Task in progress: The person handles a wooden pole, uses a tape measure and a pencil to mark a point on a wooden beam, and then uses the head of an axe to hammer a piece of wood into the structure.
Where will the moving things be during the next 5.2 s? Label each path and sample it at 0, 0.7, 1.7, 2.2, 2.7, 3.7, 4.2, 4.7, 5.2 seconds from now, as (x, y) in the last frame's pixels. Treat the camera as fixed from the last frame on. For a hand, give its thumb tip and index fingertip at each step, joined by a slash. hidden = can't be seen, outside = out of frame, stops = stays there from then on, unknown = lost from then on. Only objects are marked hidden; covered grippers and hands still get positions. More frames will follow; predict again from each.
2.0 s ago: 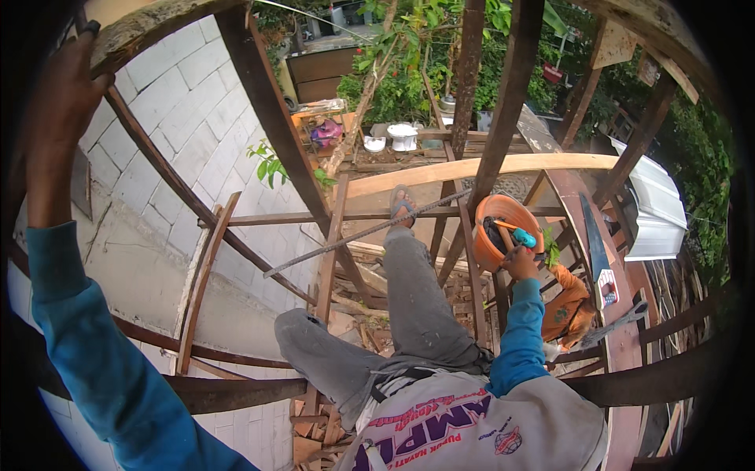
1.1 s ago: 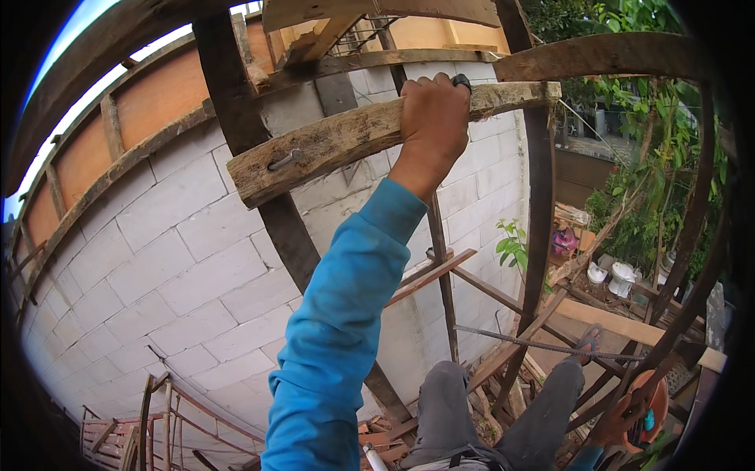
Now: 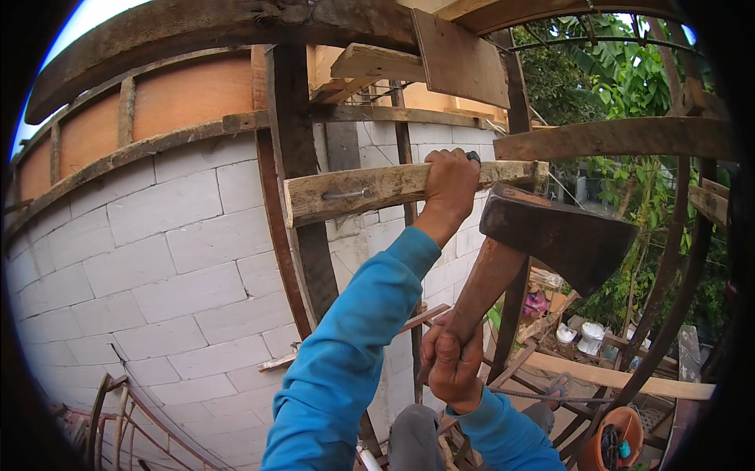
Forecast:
axe with wooden handle: (495, 271) (519, 282) (474, 247) (590, 302) (408, 250) (592, 316) (387, 256) (499, 262) (602, 316)
left hand: (463, 176)/(460, 171) (464, 176)/(457, 171) (456, 177)/(453, 173) (465, 180)/(466, 170) (477, 176)/(475, 170) (469, 181)/(470, 173) (442, 178)/(445, 169) (464, 180)/(459, 174) (470, 184)/(471, 173)
right hand: (432, 331)/(429, 320) (447, 347)/(443, 332) (441, 322)/(440, 323) (524, 320)/(510, 318) (397, 323)/(401, 318) (502, 326)/(484, 325) (380, 332)/(383, 330) (460, 320)/(453, 322) (525, 320)/(500, 325)

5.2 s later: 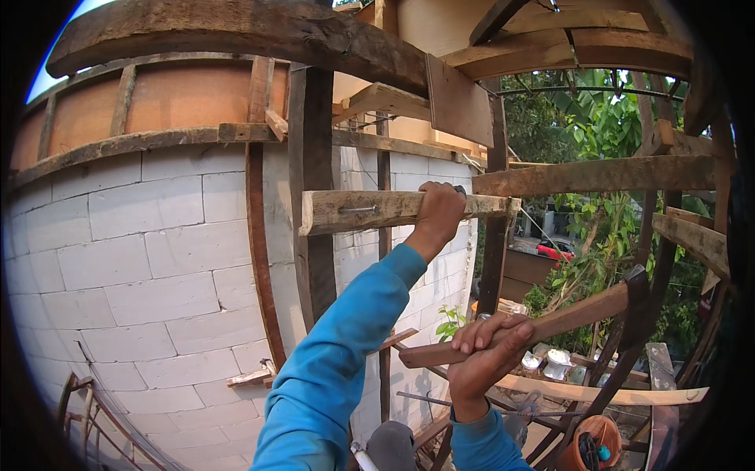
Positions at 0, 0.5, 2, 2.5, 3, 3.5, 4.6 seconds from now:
axe with wooden handle: (569, 318) (389, 265) (383, 263) (557, 293) (457, 268) (407, 276) (395, 268)
left hand: (445, 212)/(447, 203) (439, 215)/(441, 207) (427, 204)/(430, 197) (443, 217)/(443, 206) (444, 207)/(445, 201) (437, 207)/(437, 199) (433, 216)/(436, 210)
right hand: (503, 324)/(480, 331) (384, 327)/(383, 325) (384, 326)/(380, 340) (502, 323)/(478, 330) (409, 322)/(400, 333) (397, 332)/(397, 342) (387, 325)/(380, 329)

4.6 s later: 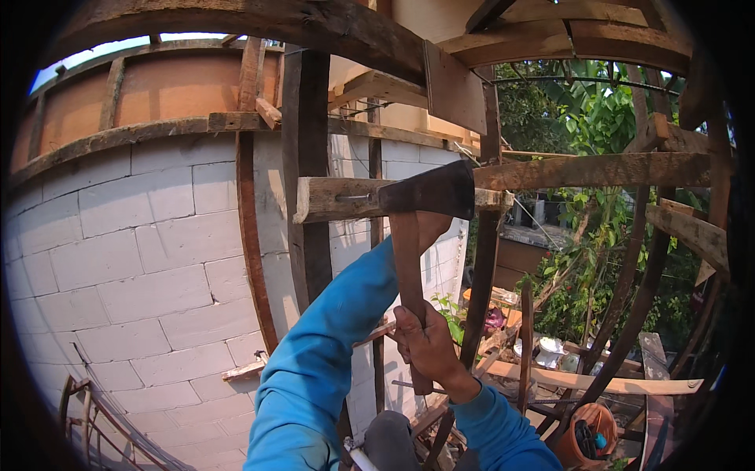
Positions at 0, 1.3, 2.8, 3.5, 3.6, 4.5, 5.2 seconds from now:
axe with wooden handle: (407, 254) (501, 353) (529, 283) (499, 266) (561, 308) (393, 257) (474, 262)
left hand: (445, 203)/(448, 196) (449, 201)/(445, 183) (456, 193)/(455, 178) (452, 185)/(446, 170) (457, 186)/(450, 174) (446, 187)/(448, 167) (463, 188)/(463, 167)
right hand: (399, 312)/(392, 316) (488, 373)/(482, 386) (475, 320)/(457, 326) (454, 312)/(444, 319) (501, 309)/(478, 314) (396, 312)/(397, 327) (424, 309)/(418, 324)

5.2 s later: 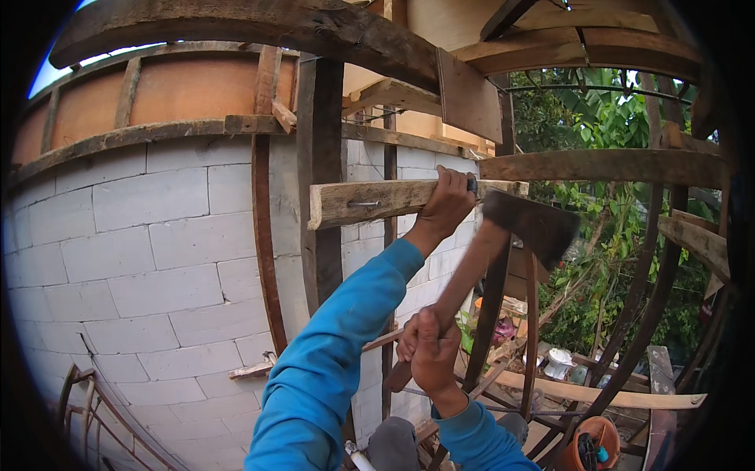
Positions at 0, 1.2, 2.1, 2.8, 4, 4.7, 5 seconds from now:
axe with wooden handle: (472, 268) (483, 283) (509, 318) (464, 374) (462, 398) (448, 424) (412, 458)
left hand: (461, 194)/(461, 173) (444, 200)/(455, 173) (457, 352)/(460, 341) (438, 404)/(439, 401) (405, 402)/(417, 396) (429, 428)/(426, 412) (407, 427)/(404, 416)
right hand: (421, 314)/(415, 329) (444, 339)/(434, 337) (505, 332)/(487, 350) (468, 380)/(460, 401) (457, 408)/(443, 418) (440, 438)/(430, 442) (414, 470)/outside

